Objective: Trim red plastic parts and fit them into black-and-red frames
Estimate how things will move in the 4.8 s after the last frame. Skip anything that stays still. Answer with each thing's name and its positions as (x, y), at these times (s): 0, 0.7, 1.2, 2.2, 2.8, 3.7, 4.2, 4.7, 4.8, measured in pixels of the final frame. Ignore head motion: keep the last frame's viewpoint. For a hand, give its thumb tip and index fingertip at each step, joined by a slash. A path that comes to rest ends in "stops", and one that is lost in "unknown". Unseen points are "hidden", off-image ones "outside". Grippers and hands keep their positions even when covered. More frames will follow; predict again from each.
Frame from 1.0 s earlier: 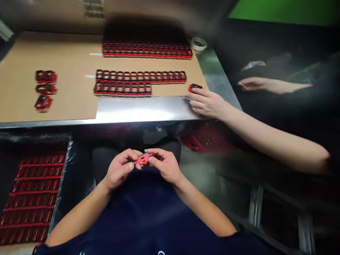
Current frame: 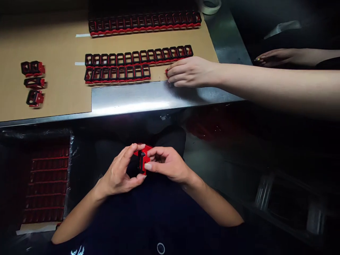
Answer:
black-and-red plastic frame: (143, 161) (140, 162) (140, 162) (139, 163) (139, 161) (143, 163) (137, 165) (135, 169) (136, 169)
left hand: (142, 172)/(136, 144) (143, 175)/(136, 147) (138, 172)/(137, 147) (137, 171)/(138, 149) (139, 169)/(127, 151) (145, 172)/(129, 140) (137, 179)/(137, 153) (139, 179)/(130, 163) (139, 179)/(130, 164)
right hand: (148, 162)/(144, 159) (143, 165)/(139, 165) (147, 163)/(143, 161) (144, 164)/(143, 164) (137, 172)/(140, 155) (145, 157)/(142, 155) (144, 169)/(137, 172) (141, 166)/(139, 167) (141, 167)/(139, 168)

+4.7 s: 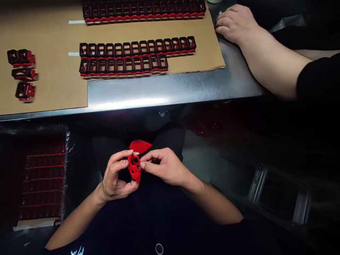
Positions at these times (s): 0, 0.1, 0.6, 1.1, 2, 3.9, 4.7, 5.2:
black-and-red plastic frame: (134, 167) (135, 167) (135, 166) (133, 165) (96, 188) hidden (43, 227) (43, 227)
black-and-red plastic frame: (191, 43) (191, 43) (191, 43) (191, 43) hidden (198, 33) (142, 152) (136, 165)
black-and-red plastic frame: (183, 44) (183, 44) (183, 44) (183, 44) (183, 44) (186, 40) (131, 137) (125, 165)
left hand: (138, 177)/(129, 162) (138, 177)/(129, 162) (138, 176)/(128, 155) (138, 176)/(126, 150) (116, 185)/(113, 175) unknown
right hand: (140, 164)/(138, 165) (140, 165)/(138, 165) (142, 160)/(142, 166) (139, 171)/(137, 168) (121, 179)/(114, 172) (187, 52)/(186, 37) (137, 162)/(128, 147) (137, 173)/(132, 141)

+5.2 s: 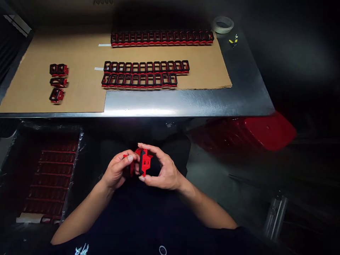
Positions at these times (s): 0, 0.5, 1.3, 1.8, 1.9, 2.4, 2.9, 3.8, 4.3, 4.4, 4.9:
black-and-red plastic frame: (145, 162) (143, 164) (142, 166) (139, 165) (139, 165) (137, 164) (139, 169) (139, 168) (140, 167) (141, 168) (144, 171)
black-and-red plastic frame: (130, 167) (130, 172) (129, 171) (129, 175) (130, 174) (129, 172) (130, 176) (131, 175) (131, 175) (133, 175) (134, 177)
left hand: (135, 157)/(138, 160) (144, 174)/(146, 165) (135, 172)/(139, 153) (143, 184)/(136, 148) (144, 182)/(137, 148) (142, 175)/(134, 149) (143, 178)/(138, 151) (143, 176)/(138, 150) (142, 176)/(139, 150) (142, 176)/(140, 151) (143, 184)/(144, 155)
right hand: (141, 176)/(140, 144) (145, 176)/(145, 149) (144, 178)/(145, 177) (141, 179)/(139, 179) (141, 178)/(139, 178) (158, 166)/(146, 161) (144, 172)/(143, 170) (144, 172)/(144, 170) (148, 171)/(143, 168) (148, 171)/(143, 166) (151, 166)/(145, 164)

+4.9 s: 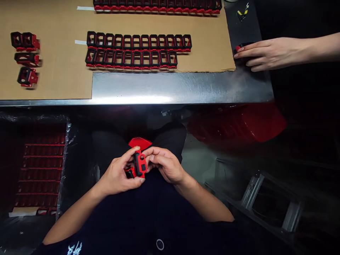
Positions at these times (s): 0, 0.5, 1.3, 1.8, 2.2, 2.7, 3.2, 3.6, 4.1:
black-and-red plastic frame: (140, 164) (140, 164) (147, 165) (140, 162) (132, 164) (135, 167) (134, 164) (135, 162) (143, 152)
black-and-red plastic frame: (130, 171) (130, 171) (128, 168) (124, 181) (120, 169) (125, 174) (123, 172) (123, 171) (122, 169)
left hand: (140, 176)/(140, 147) (138, 172)/(139, 146) (139, 177)/(137, 151) (132, 164)/(142, 150) (132, 181)/(136, 145) (138, 174)/(132, 152) (138, 178)/(129, 148) (138, 176)/(130, 146) (132, 173)/(131, 148)
right hand: (149, 158)/(142, 157) (147, 166)/(140, 159) (148, 162)/(141, 155) (140, 167)/(137, 166) (141, 170)/(131, 169) (140, 164)/(137, 162) (140, 166)/(138, 166) (139, 170)/(136, 168) (147, 158)/(146, 148)

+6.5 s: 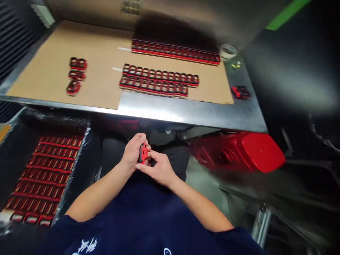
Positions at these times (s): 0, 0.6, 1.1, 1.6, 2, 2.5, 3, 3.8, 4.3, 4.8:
black-and-red plastic frame: (144, 154) (159, 161) (158, 165) (153, 161) (154, 163) (154, 165) (155, 165) (158, 164) (161, 170) (160, 165)
left hand: (149, 135)/(145, 139) (160, 174)/(160, 145) (151, 172)/(161, 147) (151, 176)/(151, 145) (155, 175)/(153, 148) (154, 178)/(156, 151) (154, 177)/(157, 152) (153, 174)/(155, 151) (155, 177)/(156, 150) (157, 176)/(153, 143)
right hand: (134, 168)/(141, 164) (158, 175)/(160, 173) (170, 170)/(160, 168) (156, 177)/(156, 173) (154, 175)/(153, 173) (153, 176)/(153, 178) (155, 177)/(153, 177) (155, 173)/(156, 161) (163, 173)/(156, 164) (162, 163)/(158, 163)

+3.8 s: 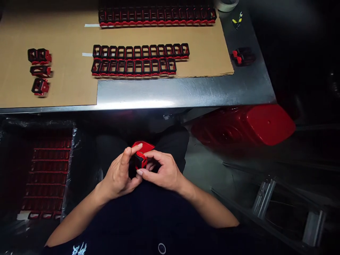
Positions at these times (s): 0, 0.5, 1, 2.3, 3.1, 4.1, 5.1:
black-and-red plastic frame: (140, 161) (143, 168) (144, 161) (139, 170) (139, 170) (139, 172) (136, 172)
left hand: (140, 170)/(130, 150) (141, 174)/(128, 150) (144, 172)/(134, 139) (139, 169)/(137, 161) (140, 170)/(137, 161) (139, 171)/(138, 165) (140, 173)/(131, 163)
right hand: (138, 172)/(139, 158) (146, 171)/(140, 161) (144, 160)/(143, 159) (141, 164)/(140, 165) (141, 165)/(139, 167) (140, 167)/(139, 169) (141, 169)/(136, 169)

